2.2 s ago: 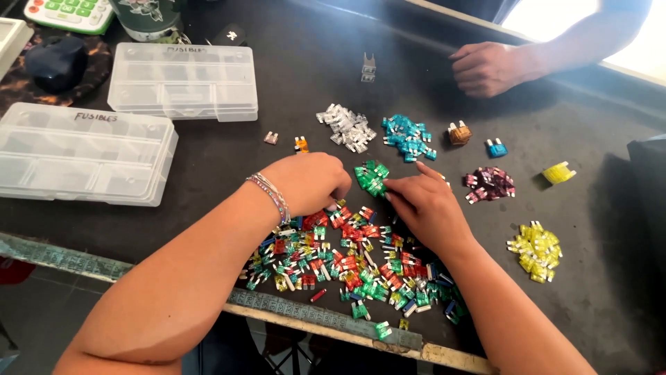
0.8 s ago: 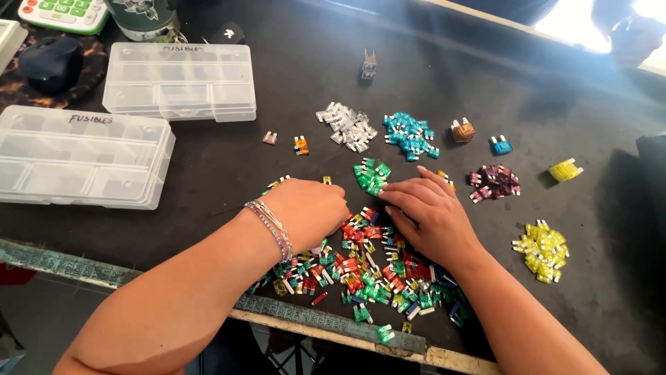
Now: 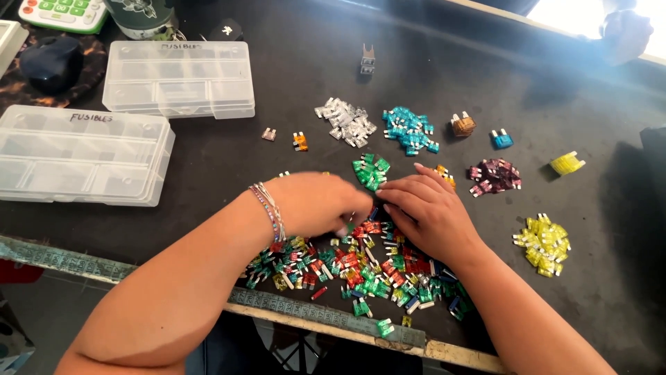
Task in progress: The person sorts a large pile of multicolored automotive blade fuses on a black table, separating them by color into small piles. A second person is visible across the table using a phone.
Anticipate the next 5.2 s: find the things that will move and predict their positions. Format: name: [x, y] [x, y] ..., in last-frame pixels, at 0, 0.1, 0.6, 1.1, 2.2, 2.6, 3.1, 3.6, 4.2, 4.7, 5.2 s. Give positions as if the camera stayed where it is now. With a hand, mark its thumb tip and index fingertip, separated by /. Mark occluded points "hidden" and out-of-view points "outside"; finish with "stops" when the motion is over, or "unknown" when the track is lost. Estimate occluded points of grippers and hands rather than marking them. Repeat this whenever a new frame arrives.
green blade fuse: [349, 220] [364, 196] [372, 169] hidden hidden hidden hidden hidden hidden hidden hidden
left hand: [342, 230]/[352, 223] [357, 201]/[364, 195] [365, 173]/[369, 161] [337, 148]/[334, 142] [276, 204]/[271, 203] [342, 176]/[341, 182] [376, 154]/[371, 148] [379, 193]/[380, 164] [362, 188]/[375, 157] [322, 203]/[326, 192] [283, 240]/[281, 220]

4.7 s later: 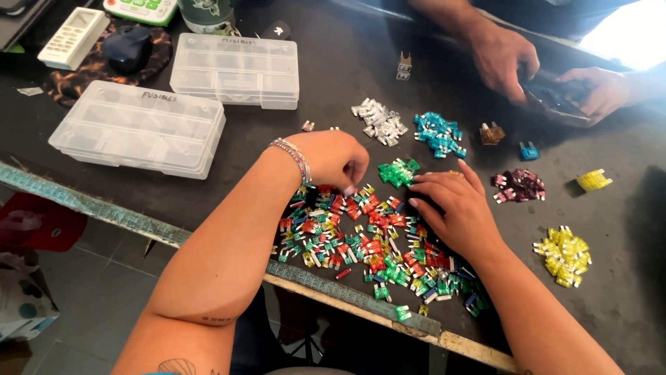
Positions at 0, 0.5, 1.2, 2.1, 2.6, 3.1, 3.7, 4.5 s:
left hand: [350, 193]/[354, 184] [312, 222]/[311, 205] [325, 203]/[320, 195] [327, 203]/[327, 193] [400, 152]/[404, 149] [391, 145]/[404, 143] [297, 181]/[301, 159] [361, 173]/[376, 144]
right hand: [410, 201]/[412, 190] [408, 204]/[409, 195] [408, 203]/[408, 196] [407, 206]/[403, 194] [422, 193]/[422, 186] [414, 199]/[416, 183] [401, 217]/[407, 175] [409, 203]/[417, 172]

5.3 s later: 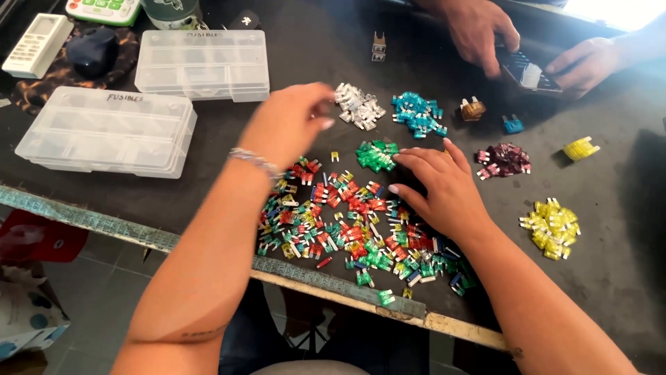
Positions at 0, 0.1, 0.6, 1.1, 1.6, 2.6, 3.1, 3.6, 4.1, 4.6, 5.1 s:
green blade fuse: hidden hidden hidden hidden hidden hidden [371, 237] [371, 237] [412, 166] [394, 163] [393, 157]
left hand: [325, 124]/[332, 101] [292, 148]/[299, 127] [299, 166]/[296, 160] [323, 138]/[329, 125] [394, 148]/[401, 142] [367, 168]/[385, 144] [364, 148]/[368, 146] [366, 149]/[371, 148] [369, 172]/[371, 164] [370, 166]/[375, 155] [370, 166]/[375, 155]
right hand: [392, 188]/[396, 157] [391, 188]/[396, 158] [391, 188]/[395, 158] [394, 185]/[398, 157] [398, 181]/[404, 156] [388, 188]/[395, 142] [365, 270]/[364, 230] [370, 250]/[374, 230] [413, 173]/[414, 163] [400, 174]/[399, 156] [404, 171]/[401, 152]

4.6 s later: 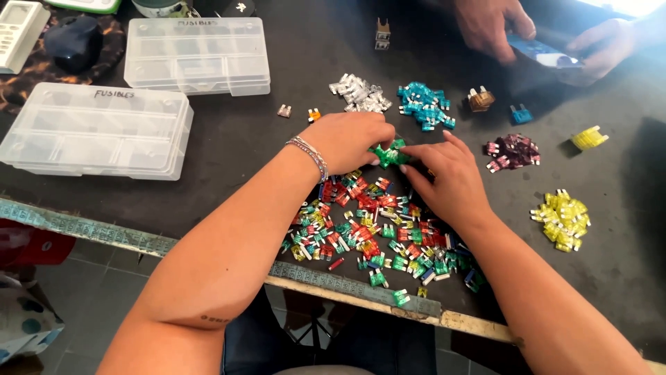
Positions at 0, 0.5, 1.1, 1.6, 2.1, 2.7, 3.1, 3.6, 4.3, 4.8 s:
green blade fuse: hidden hidden [385, 230] [389, 227] [386, 209] [409, 164] [398, 130] hidden hidden hidden
green blade fuse: hidden hidden hidden hidden hidden hidden hidden [375, 261] [374, 262] [379, 228]
left hand: [375, 160]/[380, 149] [376, 160]/[381, 148] [381, 160]/[382, 149] [386, 152]/[386, 151] [390, 159]/[391, 157] [398, 160]/[395, 163] [386, 134]/[389, 127] [375, 137]/[375, 137] [381, 137]/[377, 138] [391, 144]/[387, 145]
right hand: [405, 168]/[405, 149] [410, 164]/[407, 145] [385, 238]/[388, 221] [388, 237]/[390, 217] [386, 209]/[387, 204] [415, 176]/[418, 161] [420, 163]/[424, 146] [409, 182]/[408, 169] [373, 274]/[379, 249] [385, 232]/[387, 222]

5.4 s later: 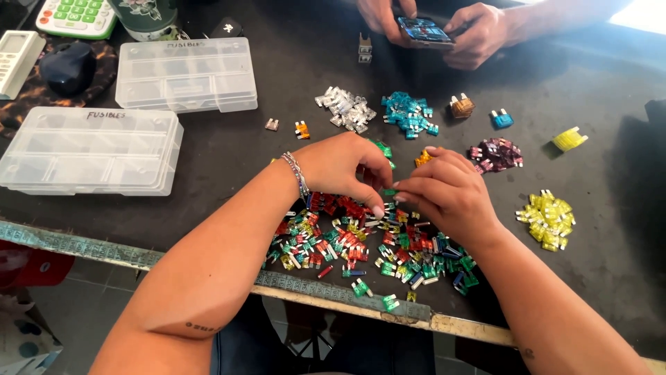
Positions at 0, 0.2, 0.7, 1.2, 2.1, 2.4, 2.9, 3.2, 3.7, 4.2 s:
green blade fuse: [389, 193] [394, 195] [367, 142] hidden hidden hidden hidden hidden hidden hidden
green blade fuse: hidden hidden hidden [395, 230] [401, 183] [397, 177] [397, 181] [400, 179] [368, 139] hidden
left hand: [385, 217]/[387, 190] [393, 201]/[390, 190] [365, 148]/[366, 137] [366, 155]/[366, 147] [393, 188]/[392, 176] [389, 177]/[387, 176] [390, 174]/[384, 188] [393, 179]/[386, 192] [365, 146]/[360, 139] [364, 180]/[363, 133]
right hand: [395, 191]/[402, 186] [395, 190]/[401, 185] [414, 168]/[415, 162] [397, 236]/[396, 224] [409, 176]/[405, 172] [403, 184]/[401, 169] [401, 183]/[400, 168] [402, 184]/[404, 173] [411, 167]/[415, 156] [408, 172]/[409, 160]

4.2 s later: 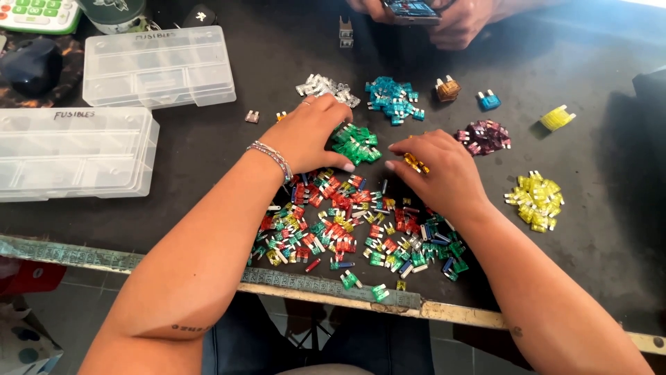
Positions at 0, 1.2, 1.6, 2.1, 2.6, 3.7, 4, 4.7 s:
pile of mixed-color fuses: [350, 225] [350, 225] [350, 225] [350, 225] [350, 226] [361, 225] [364, 230] [356, 228]
left hand: [349, 170]/[346, 121] [363, 168]/[361, 134] [367, 166]/[365, 130] [383, 78]/[384, 47] [268, 264]/[259, 178] [318, 237]/[316, 179] [321, 262]/[315, 182] [343, 246]/[329, 167]
right hand: [393, 160]/[393, 148] [385, 169]/[385, 153] [394, 158]/[395, 139] [471, 112]/[471, 111] [478, 256]/[480, 224] [461, 243]/[446, 235] [450, 244]/[444, 218] [375, 263]/[395, 190]

